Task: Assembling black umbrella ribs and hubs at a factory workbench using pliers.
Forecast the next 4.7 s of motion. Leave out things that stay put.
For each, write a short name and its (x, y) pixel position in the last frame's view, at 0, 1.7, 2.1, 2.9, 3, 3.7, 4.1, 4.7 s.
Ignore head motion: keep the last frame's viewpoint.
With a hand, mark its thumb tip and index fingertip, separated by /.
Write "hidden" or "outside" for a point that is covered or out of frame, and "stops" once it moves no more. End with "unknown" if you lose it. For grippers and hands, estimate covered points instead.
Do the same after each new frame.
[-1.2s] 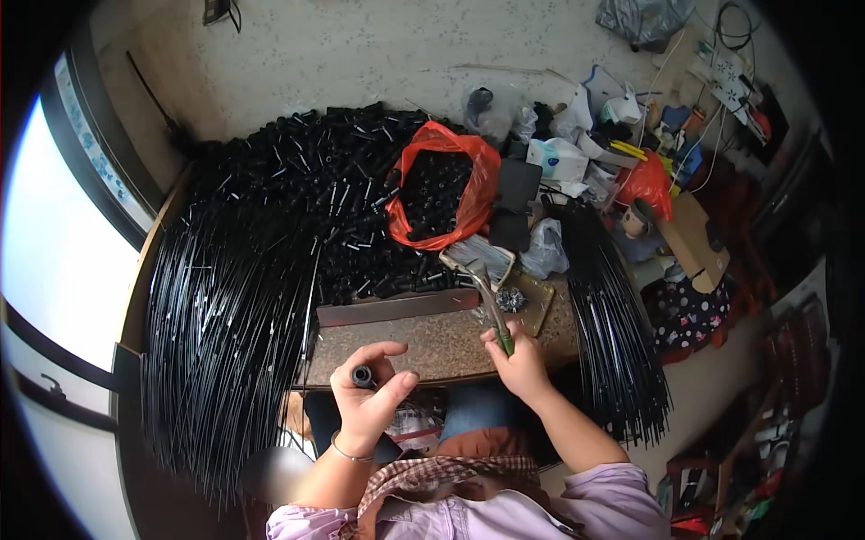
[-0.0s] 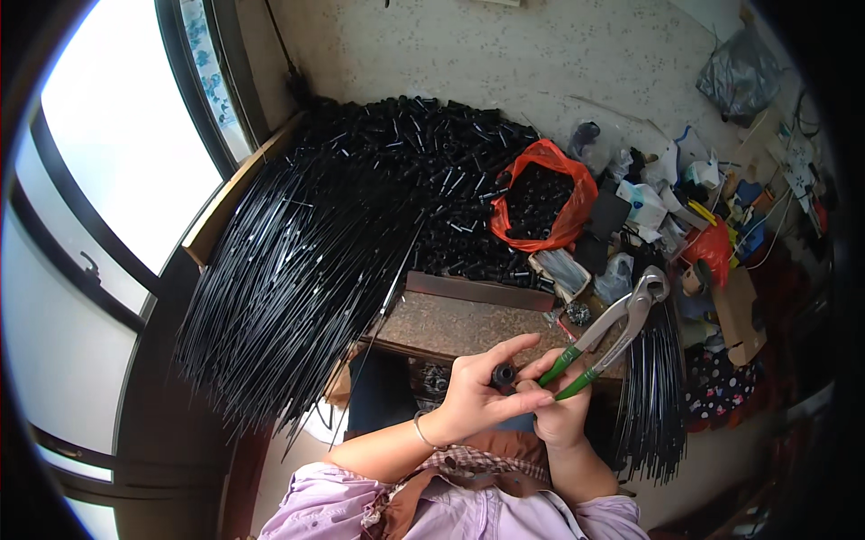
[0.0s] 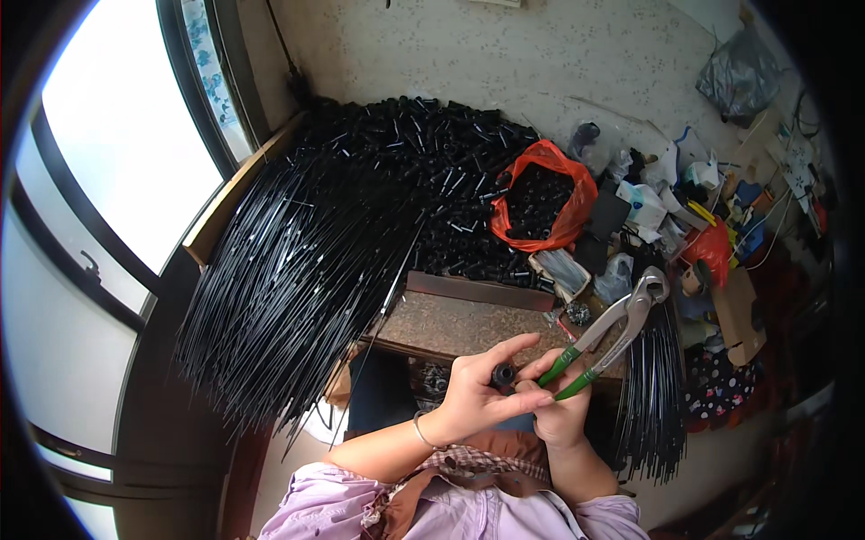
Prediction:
green-handled pliers: (611, 331) (516, 392) (500, 392) (503, 329) (498, 327) (522, 335) stops
assembled black umbrella ribs with hub: (504, 377) (457, 344) (440, 347) (482, 391) (495, 395) (693, 320) hidden hidden
left hand: (545, 398)/(532, 333) (506, 353)/(491, 324) (485, 349)/(472, 326) (434, 325)/(449, 291) (409, 311)/(428, 274) (444, 412)/(451, 386) (354, 297)/(345, 276) (299, 275)/(284, 271)
right hand: (523, 384)/(543, 364) (515, 430)/(509, 397) (496, 426)/(497, 386) (506, 352)/(526, 337) (503, 352)/(522, 331) (690, 350)/(702, 339) (659, 366)/(674, 347) (541, 371)/(546, 347)

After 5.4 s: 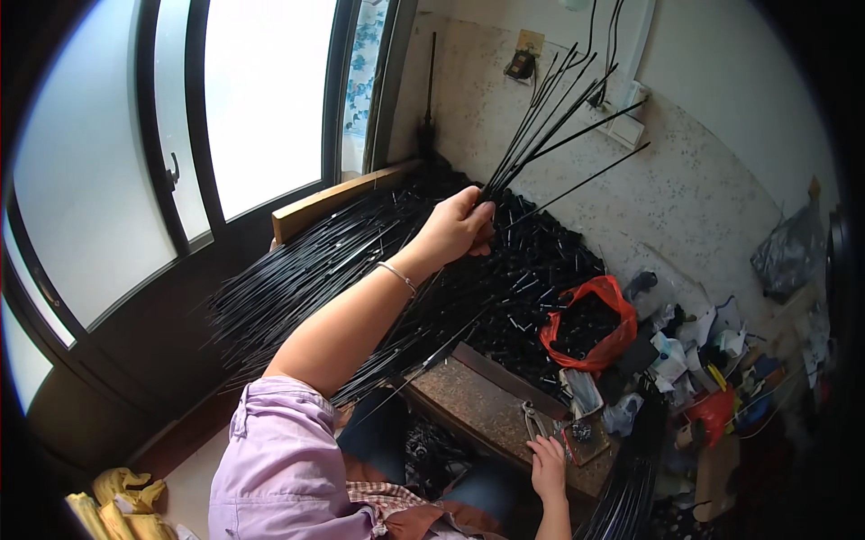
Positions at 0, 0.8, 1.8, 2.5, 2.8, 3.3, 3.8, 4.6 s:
bundle of black umbrella ribs: (480, 205) (550, 318) (550, 360) (552, 353) (517, 444) (501, 423) (497, 416) (506, 412)
left hand: (495, 206)/(487, 218) (559, 334)/(563, 335) (397, 247)/(395, 247) (564, 380)/(570, 376) (499, 484)/(494, 478) (488, 441)/(497, 406) (475, 458)/(491, 458) (491, 451)/(512, 438)
right hand: (536, 457)/(532, 444) (507, 426)/(536, 401) (522, 428)/(526, 417) (493, 462)/(498, 447) (557, 401)/(510, 405) (610, 404)/(545, 395) (534, 381)/(507, 384) (511, 426)/(511, 412)

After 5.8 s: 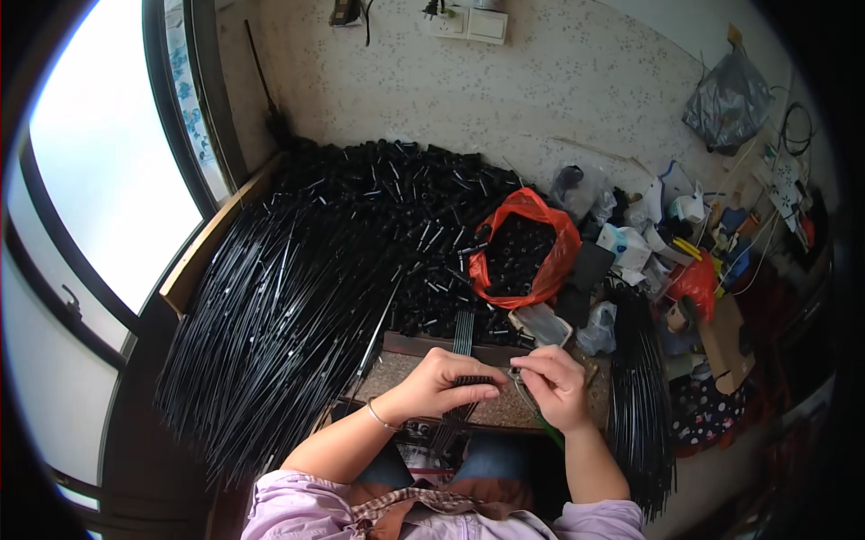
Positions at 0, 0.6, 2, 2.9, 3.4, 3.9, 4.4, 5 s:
bundle of black umbrella ribs: (459, 378) (460, 396) (446, 400) stops
thin metal wire: (508, 373) (502, 402) hidden hidden hidden hidden hidden hidden
thin metal wire: hidden hidden (535, 316) (472, 346) (469, 345) (465, 343) (483, 345) (482, 346)
left hand: (493, 394)/(500, 380) (498, 420)/(503, 402) (431, 443)/(456, 404) (435, 451)/(456, 404) (438, 453)/(458, 403) (429, 459)/(455, 402) (431, 455)/(457, 401) (437, 450)/(458, 402)
right hand: (526, 373)/(518, 362) (524, 415)/(510, 401) (538, 325)/(540, 319) (485, 348)/(479, 346) (482, 349)/(477, 344) (478, 346)/(473, 342) (500, 355)/(498, 350) (501, 350)/(496, 346)

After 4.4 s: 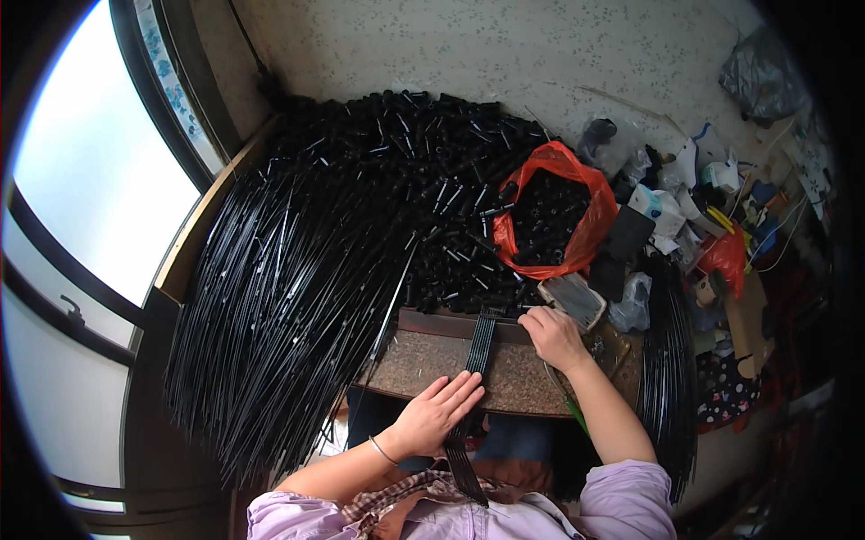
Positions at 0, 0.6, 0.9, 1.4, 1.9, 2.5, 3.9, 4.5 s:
bundle of black umbrella ribs: (472, 385) (472, 385) (473, 386) (472, 386) (472, 389) (470, 395) (472, 399) (531, 481)
thin metal wire: (511, 320) (510, 321) (505, 322) (494, 314) hidden hidden hidden hidden
thin metal wire: hidden hidden hidden hidden (574, 294) (498, 323) hidden hidden
left hand: (453, 441)/(482, 385) (460, 437)/(483, 387) (459, 436)/(486, 390) (459, 432)/(487, 389) (457, 443)/(482, 396) (454, 442)/(482, 398) (476, 460)/(485, 403) (501, 456)/(502, 441)
right hand: (528, 332)/(527, 326) (530, 326)/(524, 321) (524, 327)/(519, 323) (501, 317)/(500, 310) (577, 302)/(579, 299) (515, 326)/(509, 322) (486, 464)/(460, 446) (706, 536)/(722, 461)

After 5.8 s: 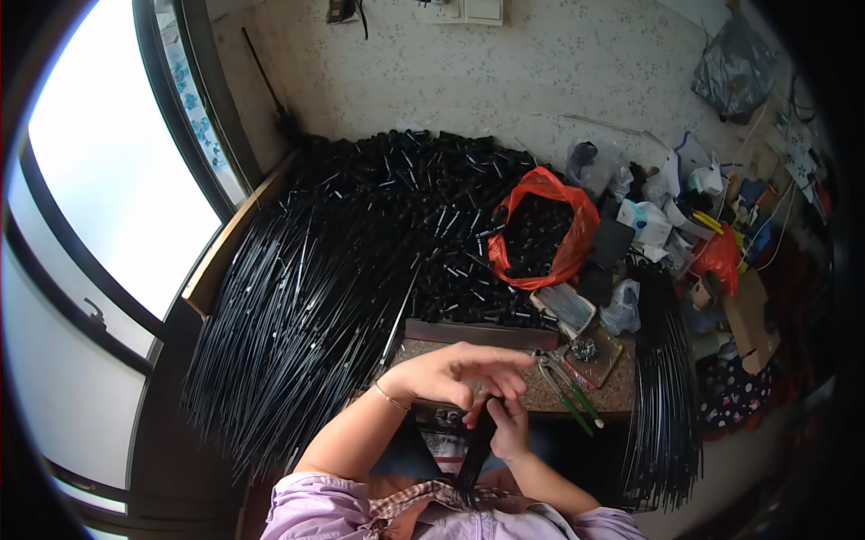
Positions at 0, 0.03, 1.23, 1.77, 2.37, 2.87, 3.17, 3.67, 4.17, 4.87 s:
bundle of black umbrella ribs: (480, 443) (477, 446) (480, 463) (469, 472) (469, 468) (467, 469) (469, 466) (468, 466) (465, 472) (467, 473)
black tubular umbrella runner: hidden hidden (452, 372) (430, 405) (430, 404) (431, 404) (430, 405) (439, 416) (432, 409) (429, 376)
left hand: (492, 382)/(523, 352) (500, 352)/(523, 318) (451, 372)/(449, 363) (460, 416)/(469, 401) (459, 415)/(463, 403) (459, 412)/(463, 398) (459, 416)/(463, 399) (467, 421)/(467, 399) (465, 422)/(466, 410) (451, 379)/(476, 363)
right hand: (494, 402)/(482, 397) (494, 400)/(484, 396) (499, 410)/(495, 407) (485, 418)/(494, 409) (482, 416)/(491, 407) (479, 415)/(488, 408) (478, 415)/(486, 407) (478, 413)/(485, 405) (480, 417)/(467, 412) (472, 425)/(465, 421)

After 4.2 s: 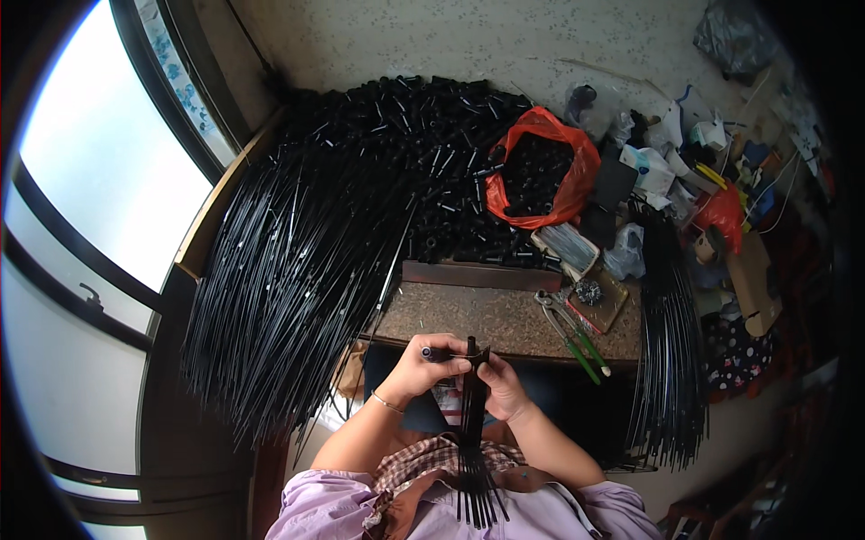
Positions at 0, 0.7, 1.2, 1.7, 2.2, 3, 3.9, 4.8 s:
bundle of black umbrella ribs: (472, 421) (474, 423) (476, 429) (477, 426) (478, 428) (486, 412) (470, 377) (479, 344)
black tubular umbrella runner: (435, 354) (430, 316) (480, 332) (472, 337) (507, 355) (509, 350) (476, 339) (485, 319)
left hand: (470, 367)/(470, 354) (454, 318)/(480, 303) (482, 337)/(489, 317) (483, 347)/(472, 338) (484, 391)/(495, 361) (462, 390)/(491, 333) (493, 388)/(493, 349) (492, 357)/(495, 338)
right hand: (485, 362)/(471, 356) (478, 370)/(470, 366) (483, 370)/(477, 369) (483, 374)/(469, 365) (505, 385)/(487, 369) (501, 390)/(496, 377) (474, 370)/(491, 359) (497, 376)/(503, 364)

